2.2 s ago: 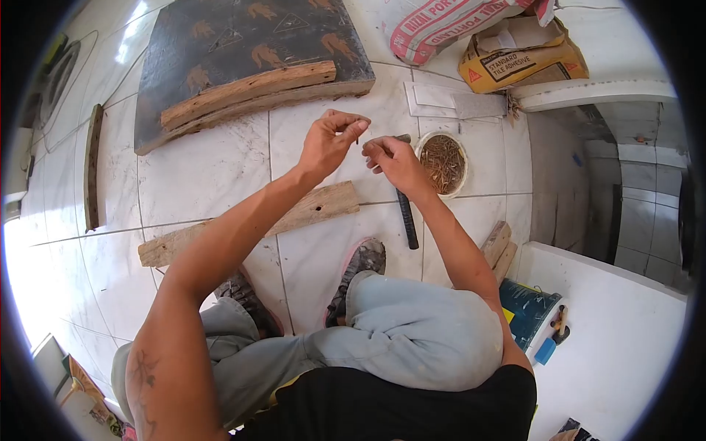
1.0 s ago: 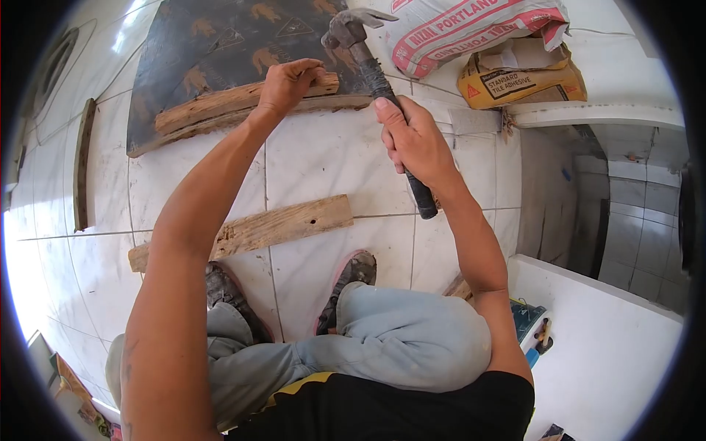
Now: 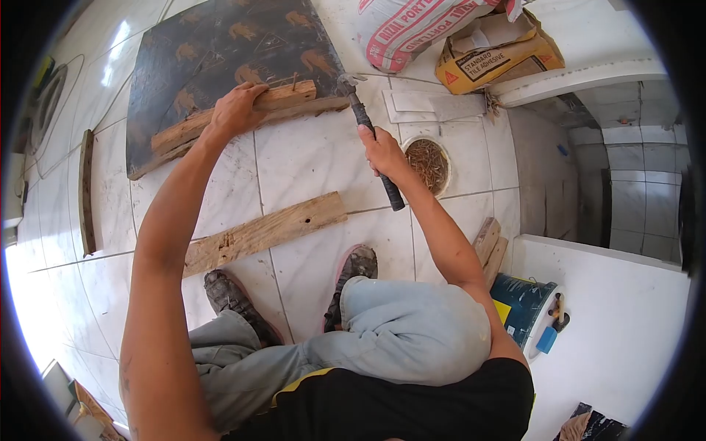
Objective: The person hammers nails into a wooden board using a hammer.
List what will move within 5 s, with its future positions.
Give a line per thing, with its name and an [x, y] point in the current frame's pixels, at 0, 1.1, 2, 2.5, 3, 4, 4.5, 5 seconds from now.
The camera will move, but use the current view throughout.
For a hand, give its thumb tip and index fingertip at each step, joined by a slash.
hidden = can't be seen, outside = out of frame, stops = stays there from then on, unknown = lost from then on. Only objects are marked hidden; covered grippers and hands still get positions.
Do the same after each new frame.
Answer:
claw hammer with black handle: [370, 135] [377, 177] [377, 171] [346, 92] [374, 63] [589, 14] outside [383, 176]
right hand: [360, 126]/[367, 146] [371, 182]/[383, 179] [373, 176]/[387, 173] [337, 102]/[343, 124] [358, 81]/[358, 105] [535, 5]/[458, 31] outside/[429, 40] [372, 181]/[386, 190]

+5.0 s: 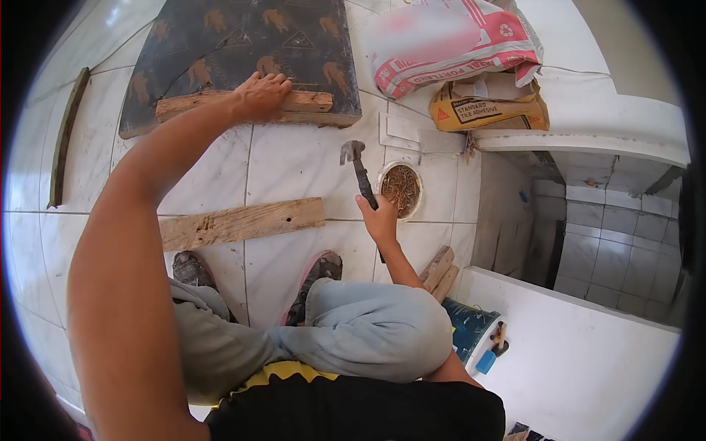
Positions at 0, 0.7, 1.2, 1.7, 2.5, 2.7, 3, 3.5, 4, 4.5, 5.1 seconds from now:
claw hammer with black handle: [367, 193] [366, 213] [366, 213] [365, 204] [378, 83] [665, 111] [374, 104] [353, 118] [409, 82] [377, 116] [382, 119]
light wooden plank: [234, 224] [224, 229] [315, 130] [293, 160] stops
dark plywood board with wooden battens: [245, 57] [254, 29] [250, 26] [252, 38] [205, 33] stops
left hand: [282, 115]/[283, 91] [294, 56]/[297, 31] [277, 47]/[282, 21] [268, 93]/[272, 66] [264, 101]/[275, 66] [265, 101]/[276, 66] [266, 100]/[277, 65] [274, 113]/[284, 77] [281, 103]/[287, 71] [285, 103]/[291, 72] [292, 100]/[297, 71]
right hand: [358, 196]/[367, 206] [289, 231]/[293, 193] [299, 186]/[331, 171] [358, 206]/[370, 205] [364, 71]/[367, 96] unknown

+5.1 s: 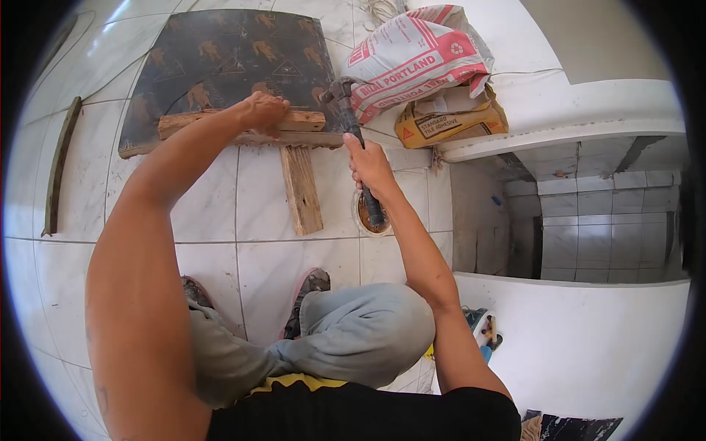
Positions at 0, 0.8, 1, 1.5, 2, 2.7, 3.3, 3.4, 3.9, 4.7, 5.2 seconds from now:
claw hammer with black handle: [355, 141] [428, 102] [411, 113] [354, 153] [290, 256] [275, 259] stops
light wooden plank: [300, 180] [300, 180] [300, 180] [300, 180] [300, 180] [300, 180] [268, 179] [267, 173] [255, 170] stops
dark plywood board with wooden battens: [237, 73] [237, 73] [237, 73] [237, 73] [237, 73] [269, 90] [256, 77] [252, 75] [230, 67] [227, 73] [216, 68]
left hand: [275, 131]/[278, 105] [280, 140]/[283, 112] [280, 136]/[283, 109] [287, 140]/[288, 113] [281, 142]/[283, 115] [244, 130]/[239, 111] [253, 122]/[245, 102] [247, 118]/[238, 99] [248, 83]/[236, 72] [204, 136]/[202, 100] [64, 343]/[63, 339]
right hand: [343, 131]/[351, 152] [424, 105]/[411, 128] [402, 110]/[386, 133] [342, 150]/[352, 170] [284, 265]/[293, 254] [285, 253]/[298, 231] [278, 232]/[294, 198] [277, 229]/[293, 195] [275, 227]/[291, 191] [278, 230]/[297, 193] [303, 274]/[304, 267]

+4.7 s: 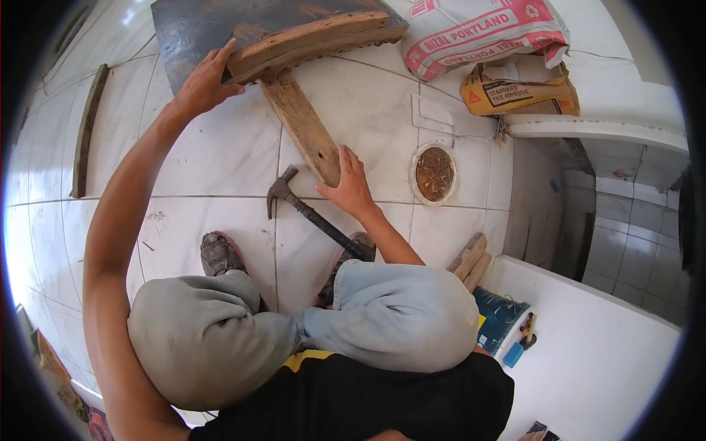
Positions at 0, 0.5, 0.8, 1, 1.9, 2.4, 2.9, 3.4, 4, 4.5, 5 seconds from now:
claw hammer with black handle: [316, 218] [316, 218] [316, 218] [316, 218] [327, 220] [320, 224] [313, 223] [310, 221] [356, 198] [357, 173] [332, 161]
metal nail: hidden [80, 262] [80, 263] [88, 260] [140, 246] stops
bent metal nail: hidden [71, 193] [71, 193] [71, 193] [78, 177] [143, 247] [136, 245] [185, 195] [311, 109] hidden hidden
left hand: [241, 82]/[238, 44] [86, 298]/[86, 294] [82, 264]/[76, 261] [86, 246]/[78, 246] [70, 181]/[64, 171] [112, 209]/[107, 201] [116, 228]/[113, 219] [102, 235]/[100, 220] [309, 101]/[309, 96] [287, 101]/[292, 97] [283, 104]/[286, 101]
right hand: [322, 187]/[348, 148] [346, 239]/[348, 231] [346, 246]/[350, 235] [345, 244]/[350, 235] [340, 247]/[348, 237] [337, 247]/[344, 239] [337, 248]/[344, 237] [336, 245]/[338, 234] [346, 220]/[352, 222] [346, 190]/[352, 195] [326, 168]/[333, 183]

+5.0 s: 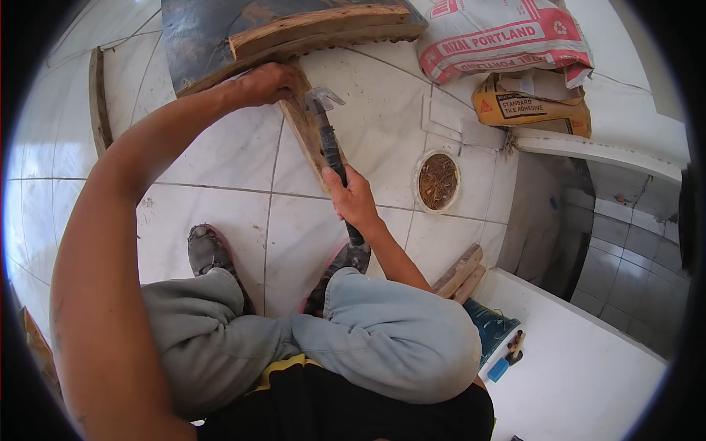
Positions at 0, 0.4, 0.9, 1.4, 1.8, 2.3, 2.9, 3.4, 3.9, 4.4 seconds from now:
claw hammer with black handle: [334, 160] [357, 150] [383, 141] [344, 154] [353, 145] [345, 147] [431, 87] [386, 43] outside outside
bent metal nail: hidden hidden hidden hidden hidden hidden [279, 16] outside outside outside
left hand: [288, 94]/[291, 90] [286, 96]/[292, 93] [289, 93]/[291, 90] [290, 90]/[297, 90] [287, 93]/[293, 92] [289, 91]/[296, 89] [274, 32]/[282, 28] [285, 6]/[286, 8] [277, 9]/[280, 13] [277, 11]/[280, 13]
right hand: [328, 168]/[333, 184] [344, 165]/[342, 179] [372, 156]/[363, 176] [338, 162]/[338, 184] [347, 157]/[348, 180] [335, 159]/[336, 177] [430, 96]/[428, 138] [367, 42]/[370, 93] outside/[366, 13] outside

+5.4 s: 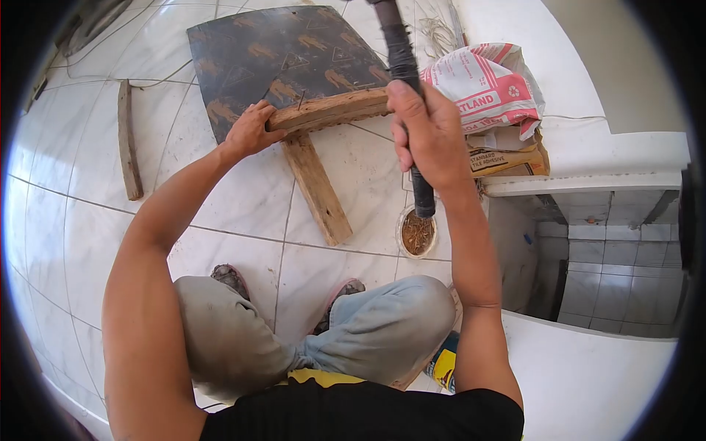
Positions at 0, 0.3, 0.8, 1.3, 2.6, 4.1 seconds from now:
claw hammer with black handle: [406, 77] [363, 105] [446, 65] [616, 94] [511, 56] [342, 142]
right hand: [396, 83]/[391, 112] [347, 109]/[355, 135] [434, 61]/[409, 91] [651, 99]/[608, 73] [511, 61]/[482, 89] [333, 151]/[350, 165]

